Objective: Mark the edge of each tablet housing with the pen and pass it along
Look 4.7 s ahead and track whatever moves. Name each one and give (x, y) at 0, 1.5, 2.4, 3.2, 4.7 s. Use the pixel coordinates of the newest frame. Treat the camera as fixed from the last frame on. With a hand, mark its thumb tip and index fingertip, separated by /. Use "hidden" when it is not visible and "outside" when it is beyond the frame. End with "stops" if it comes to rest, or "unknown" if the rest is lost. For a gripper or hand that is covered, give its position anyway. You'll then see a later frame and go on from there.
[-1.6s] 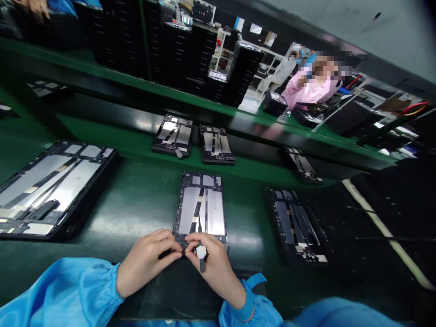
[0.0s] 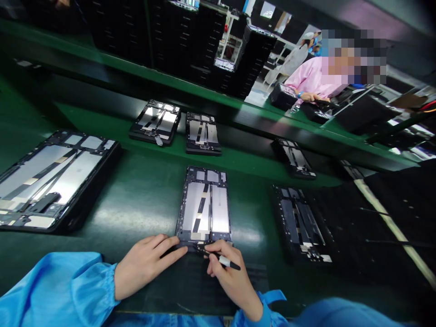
black pen-like tweezers with white label: (222, 260) (204, 273) (221, 232) (203, 223) (218, 232)
left hand: (164, 251)/(185, 246) (162, 301)/(178, 297) (166, 312)/(176, 294) (172, 253)/(179, 250) (165, 250)/(183, 249)
right hand: (209, 253)/(204, 255) (185, 279)/(185, 281) (206, 231)/(213, 235) (187, 225)/(196, 229) (205, 232)/(209, 237)

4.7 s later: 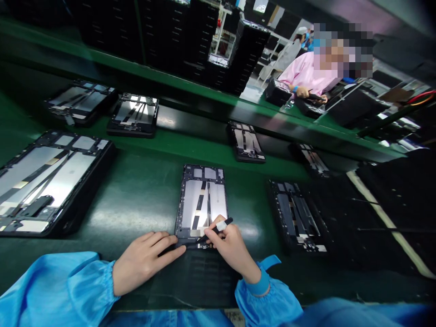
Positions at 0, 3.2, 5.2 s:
black pen-like tweezers with white label: (217, 228) (244, 225) hidden
left hand: (165, 249)/(183, 246) (182, 199)/(177, 189) unknown
right hand: (204, 229)/(208, 234) (231, 224)/(231, 208) unknown

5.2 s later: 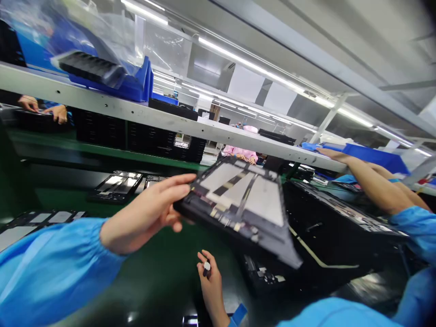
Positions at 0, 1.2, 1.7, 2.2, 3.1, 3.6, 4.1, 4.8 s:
black pen-like tweezers with white label: hidden (197, 281) (195, 279) (195, 280) (165, 300) (168, 301) (166, 307) (164, 301)
black tablet housing with silver interior: (151, 184) (151, 184) (143, 187) (165, 253) (167, 252) (167, 259) (167, 259) (165, 251)
left hand: (193, 186)/(197, 178) (171, 155)/(166, 159) (135, 190)/(130, 190) unknown

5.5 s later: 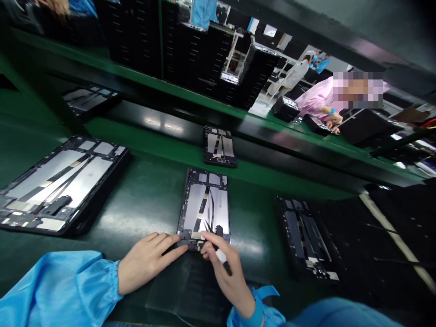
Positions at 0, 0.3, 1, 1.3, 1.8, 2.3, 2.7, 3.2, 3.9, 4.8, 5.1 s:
black pen-like tweezers with white label: (221, 256) (216, 262) (220, 262) (211, 265) (230, 259) (215, 262) (213, 263) (216, 226) (206, 222) stops
left hand: (170, 249)/(185, 245) (170, 250)/(185, 245) (165, 253)/(182, 248) (168, 250)/(182, 246) (182, 294)/(191, 288) (180, 297)/(188, 287) (181, 296)/(189, 287) (175, 264)/(183, 260) (172, 253)/(180, 250) stops
right hand: (206, 248)/(197, 236) (202, 257)/(195, 251) (205, 255)/(199, 253) (198, 259)/(191, 258) (214, 257)/(211, 260) (198, 264)/(202, 269) (197, 265)/(199, 272) (201, 227)/(207, 231) (190, 225)/(198, 228) (189, 224)/(196, 230) (189, 225)/(196, 231)

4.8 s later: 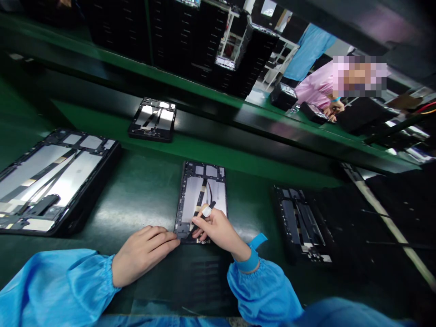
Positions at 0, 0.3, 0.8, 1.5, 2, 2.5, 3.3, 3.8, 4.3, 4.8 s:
black pen-like tweezers with white label: (204, 215) (204, 215) (205, 215) (223, 225) (224, 223) (225, 221) (204, 215) stops
left hand: (170, 245)/(179, 242) (170, 245)/(179, 242) (169, 245)/(179, 242) (182, 244)/(184, 241) (184, 240)/(181, 241) (163, 249)/(181, 239) (168, 249)/(178, 242) stops
right hand: (186, 218)/(194, 223) (186, 219)/(194, 224) (187, 218)/(194, 223) (211, 229)/(214, 233) (215, 223)/(217, 228) (215, 222)/(217, 228) (186, 218)/(196, 222) stops

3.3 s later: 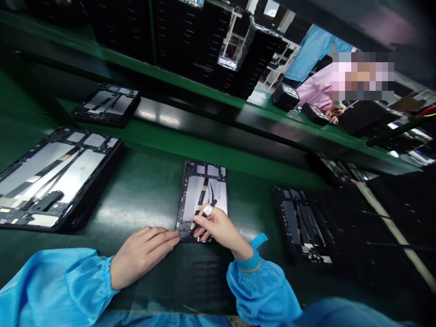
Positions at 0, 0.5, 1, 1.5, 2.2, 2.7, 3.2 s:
black pen-like tweezers with white label: (205, 213) (205, 214) (205, 213) (205, 214) (220, 224) stops
right hand: (188, 217)/(197, 221) (188, 217)/(195, 220) (188, 216)/(196, 220) (189, 217)/(196, 220) (206, 223)/(209, 228) stops

